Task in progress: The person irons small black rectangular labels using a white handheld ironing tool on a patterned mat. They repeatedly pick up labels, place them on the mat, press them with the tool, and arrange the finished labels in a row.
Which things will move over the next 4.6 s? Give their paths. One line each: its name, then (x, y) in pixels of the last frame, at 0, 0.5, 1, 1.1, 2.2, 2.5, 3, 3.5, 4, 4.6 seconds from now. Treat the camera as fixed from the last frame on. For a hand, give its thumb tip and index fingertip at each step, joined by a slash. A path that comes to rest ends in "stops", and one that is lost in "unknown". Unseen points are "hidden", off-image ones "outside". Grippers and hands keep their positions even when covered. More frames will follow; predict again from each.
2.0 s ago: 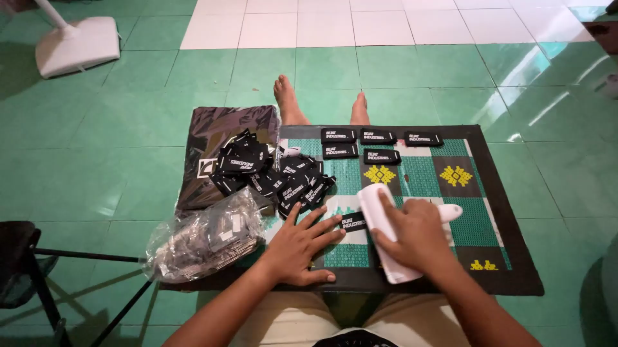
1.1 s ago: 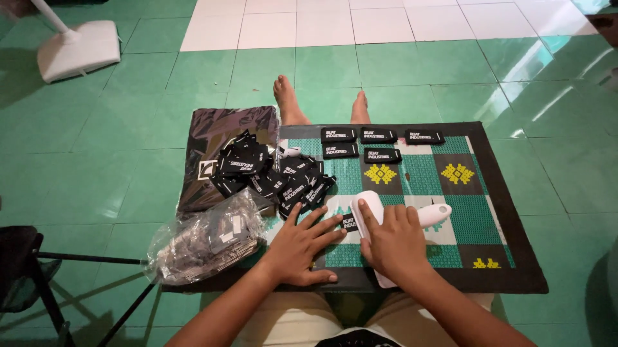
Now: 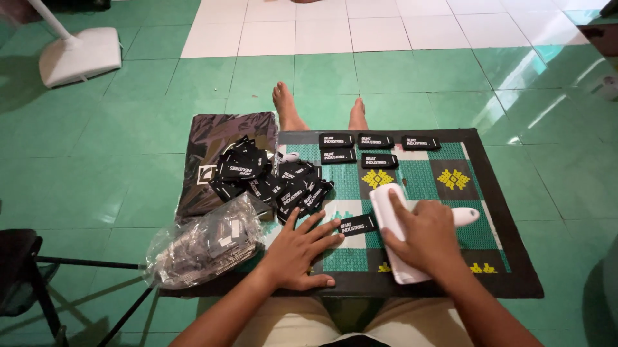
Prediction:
white T-shaped handheld ironing tool: (406, 231) (373, 239) (376, 238) (377, 239) (381, 237) (373, 239) (398, 237) (425, 235) (374, 240) (389, 237)
right hand: (381, 231)/(390, 187) (352, 241)/(351, 202) (359, 239)/(355, 203) (360, 239)/(356, 202) (356, 237)/(361, 197) (353, 241)/(353, 202) (376, 239)/(376, 200) (406, 232)/(414, 192) (353, 240)/(353, 201) (370, 237)/(365, 202)

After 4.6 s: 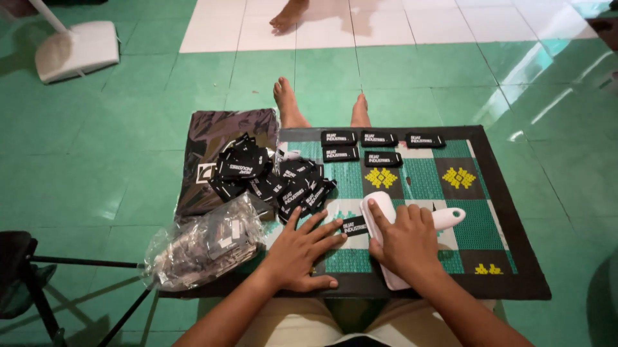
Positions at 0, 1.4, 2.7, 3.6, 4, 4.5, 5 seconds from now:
white T-shaped handheld ironing tool: (393, 237) (381, 240) (376, 240) (391, 238) (413, 236) (447, 195) (448, 194)
right hand: (374, 237)/(369, 201) (360, 242)/(358, 203) (355, 239)/(354, 200) (369, 238)/(369, 200) (391, 235)/(397, 194) (429, 190)/(429, 156) (385, 232)/(378, 220)

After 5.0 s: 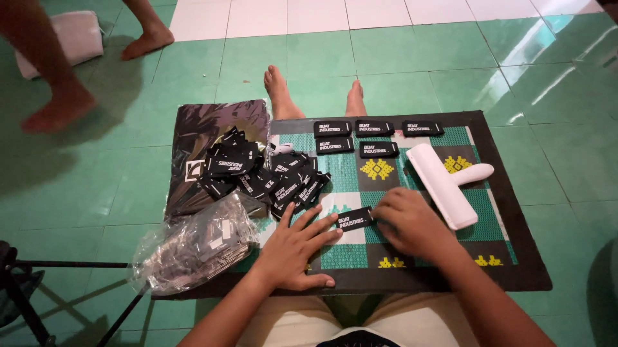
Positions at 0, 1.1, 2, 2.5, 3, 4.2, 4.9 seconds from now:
black rectangular label with white lettering: (354, 219) (354, 219) (357, 237) (360, 227) (355, 215) stops
left hand: (335, 284)/(343, 232) (336, 283)/(343, 231) (361, 231)/(364, 210) (345, 220)/(338, 208) (336, 223)/(336, 224) (337, 231)/(334, 223) (336, 251)/(338, 226)
right hand: (381, 226)/(374, 215) (373, 217)/(372, 216) (373, 234)/(380, 218) (370, 231)/(374, 210) (372, 213)/(367, 208) (364, 209)/(360, 207) (365, 206)/(362, 204)

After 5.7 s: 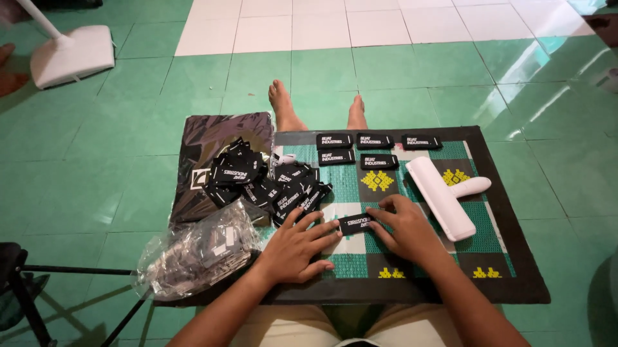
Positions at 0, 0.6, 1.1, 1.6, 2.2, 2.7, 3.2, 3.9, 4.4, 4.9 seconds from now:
white T-shaped handheld ironing tool: (444, 198) (444, 198) (444, 198) (444, 198) (444, 198) (443, 197) (394, 231) (369, 237) (385, 237) (417, 234)
left hand: (334, 266)/(341, 234) (334, 266)/(340, 235) (334, 266)/(340, 234) (334, 266)/(340, 234) (335, 274)/(343, 234) (330, 284)/(342, 235) stops
right hand: (371, 224)/(368, 208) (375, 224)/(366, 210) (364, 226)/(361, 218) (365, 227)/(362, 218) (408, 209)/(409, 186) (421, 202)/(429, 163) (371, 233)/(376, 191) (354, 244)/(344, 207) (369, 244)/(361, 205) (399, 234)/(400, 195)

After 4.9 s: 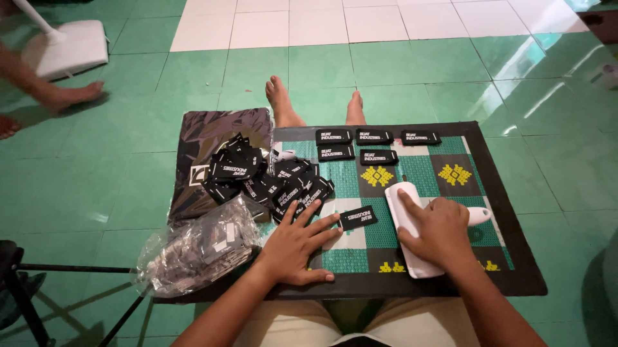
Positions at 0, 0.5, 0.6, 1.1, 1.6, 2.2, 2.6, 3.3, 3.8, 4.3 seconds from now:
white T-shaped handheld ironing tool: (418, 228) (377, 234) (374, 235) (371, 233) (390, 231) (398, 227) (374, 234) (382, 231) (417, 221) (375, 230)
right hand: (400, 228)/(401, 191) (357, 236)/(353, 198) (356, 238)/(350, 199) (355, 236)/(345, 201) (372, 238)/(363, 199) (376, 226)/(373, 187) (357, 238)/(347, 204) (367, 235)/(356, 200) (394, 223)/(389, 184) (358, 233)/(344, 198)

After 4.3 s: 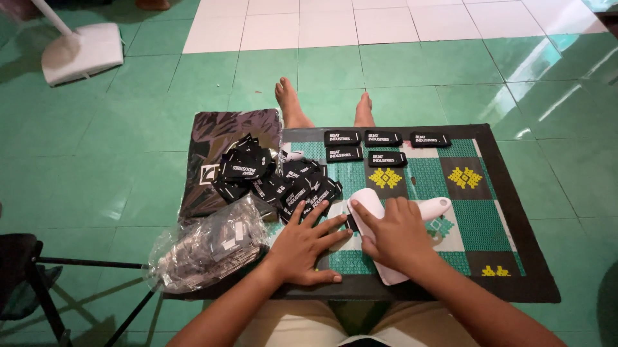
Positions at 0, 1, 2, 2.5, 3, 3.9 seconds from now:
white T-shaped handheld ironing tool: (383, 233) (391, 232) (385, 235) (397, 233) (431, 223) (387, 235)
right hand: (366, 236)/(352, 200) (372, 236)/(362, 200) (366, 239)/(355, 201) (379, 237)/(367, 200) (409, 223)/(405, 184) (367, 237)/(358, 202)

